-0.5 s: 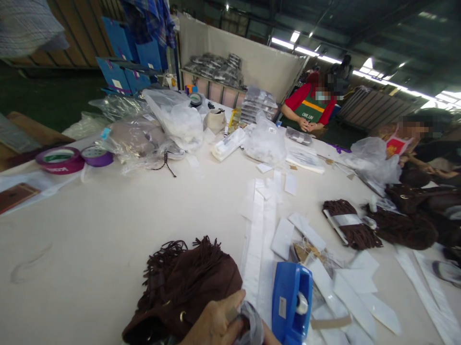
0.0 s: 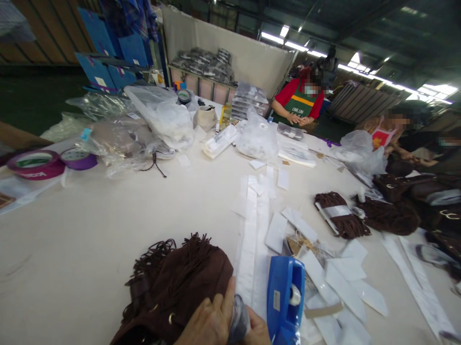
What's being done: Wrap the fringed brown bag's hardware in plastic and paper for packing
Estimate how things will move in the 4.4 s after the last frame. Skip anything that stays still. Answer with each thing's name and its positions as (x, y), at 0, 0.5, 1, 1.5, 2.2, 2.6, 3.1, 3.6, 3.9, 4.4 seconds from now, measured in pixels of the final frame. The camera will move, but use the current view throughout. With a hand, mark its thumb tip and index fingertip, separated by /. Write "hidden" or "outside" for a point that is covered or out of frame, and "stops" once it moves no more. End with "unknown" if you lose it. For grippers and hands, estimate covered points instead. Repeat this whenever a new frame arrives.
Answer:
fringed brown suede bag: (176, 290) (178, 288) (177, 286) (179, 282) (184, 277) (189, 275) (194, 272) stops
coiled strap in translucent wrap: (238, 319) (237, 317) (230, 316) (224, 311) (215, 297) (219, 293) (222, 297) (223, 292) (221, 293) (219, 293)
left hand: (215, 315)/(234, 281) (213, 312)/(233, 285) (216, 318)/(231, 290) (230, 315)/(233, 324) (231, 309)/(231, 306) (236, 305)/(232, 302) (240, 304)/(235, 309) (235, 296)/(231, 290) (237, 297)/(233, 296) (232, 303)/(232, 288)

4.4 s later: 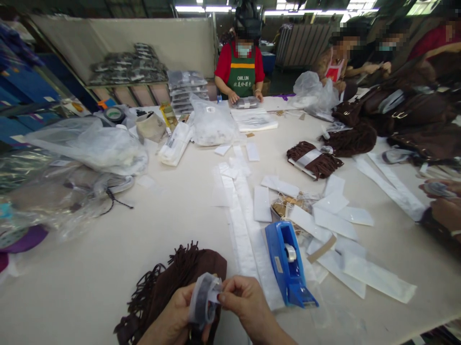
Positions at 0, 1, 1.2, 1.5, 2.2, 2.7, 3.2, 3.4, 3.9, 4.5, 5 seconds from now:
fringed brown suede bag: (173, 292) (176, 288) (176, 286) (177, 283) (176, 282) (176, 285) (178, 284) (177, 285) (174, 295) (170, 311) (169, 312)
coiled strap in translucent wrap: (205, 300) (210, 297) (210, 296) (206, 294) (205, 298) (204, 297) (220, 292) (220, 292) (223, 291) (230, 291) (230, 287)
left hand: (216, 305)/(221, 286) (224, 296)/(219, 291) (226, 292)/(218, 291) (223, 288)/(219, 284) (220, 293)/(219, 290) (222, 292)/(219, 297) (224, 290)/(218, 288) (224, 289)/(220, 287) (223, 287)/(222, 288) (226, 295)/(226, 296) (223, 286)/(226, 290)
right hand: (218, 297)/(226, 303) (224, 291)/(224, 301) (224, 293)/(225, 302) (225, 291)/(230, 301) (217, 291)/(217, 289) (220, 292)/(221, 298) (223, 287)/(224, 291) (223, 289)/(224, 292) (226, 290)/(223, 303) (224, 291)/(229, 290) (227, 288)/(226, 287)

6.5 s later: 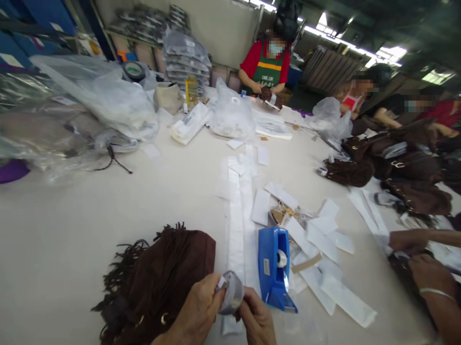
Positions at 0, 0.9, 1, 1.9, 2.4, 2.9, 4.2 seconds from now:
fringed brown suede bag: (158, 285) (160, 285) (159, 284) (160, 286) (157, 285) (157, 281) (181, 272)
coiled strap in translucent wrap: (230, 292) (228, 288) (227, 286) (233, 293) (223, 298) (219, 294) (202, 294)
left hand: (226, 285)/(225, 296) (218, 294)/(226, 295) (218, 291)/(226, 294) (223, 294)/(224, 302) (219, 274)/(213, 294) (214, 283)/(208, 283) (224, 278)/(216, 293)
right hand: (239, 300)/(233, 305) (221, 288)/(220, 287) (223, 287)/(221, 292) (222, 284)/(226, 284) (222, 293)/(225, 286) (220, 287)/(222, 289) (215, 295)/(209, 285)

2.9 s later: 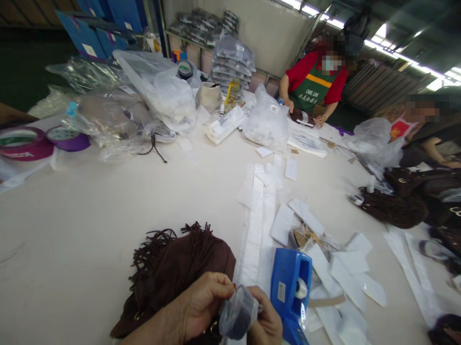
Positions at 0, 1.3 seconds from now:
fringed brown suede bag: (180, 278) (208, 279)
coiled strap in translucent wrap: (238, 312) (224, 308)
left hand: (236, 299)/(228, 295) (248, 297)/(234, 309)
right hand: (241, 305)/(240, 306) (240, 315)/(232, 300)

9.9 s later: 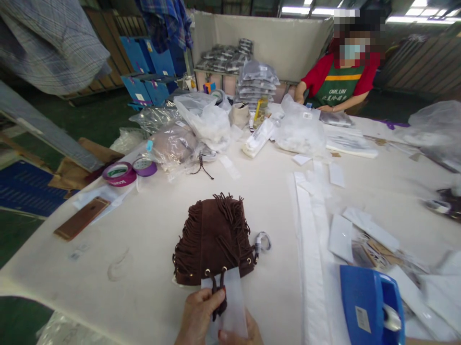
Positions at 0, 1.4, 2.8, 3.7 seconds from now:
small white tissue paper sheet: (227, 305) (219, 304) (213, 302) (216, 296)
left hand: (223, 288)/(218, 305) (211, 287)/(208, 291) (219, 289)/(218, 288) (218, 308)/(220, 284)
right hand: (225, 331)/(219, 306) (219, 290)/(220, 294) (223, 308)/(210, 293) (225, 317)/(210, 311)

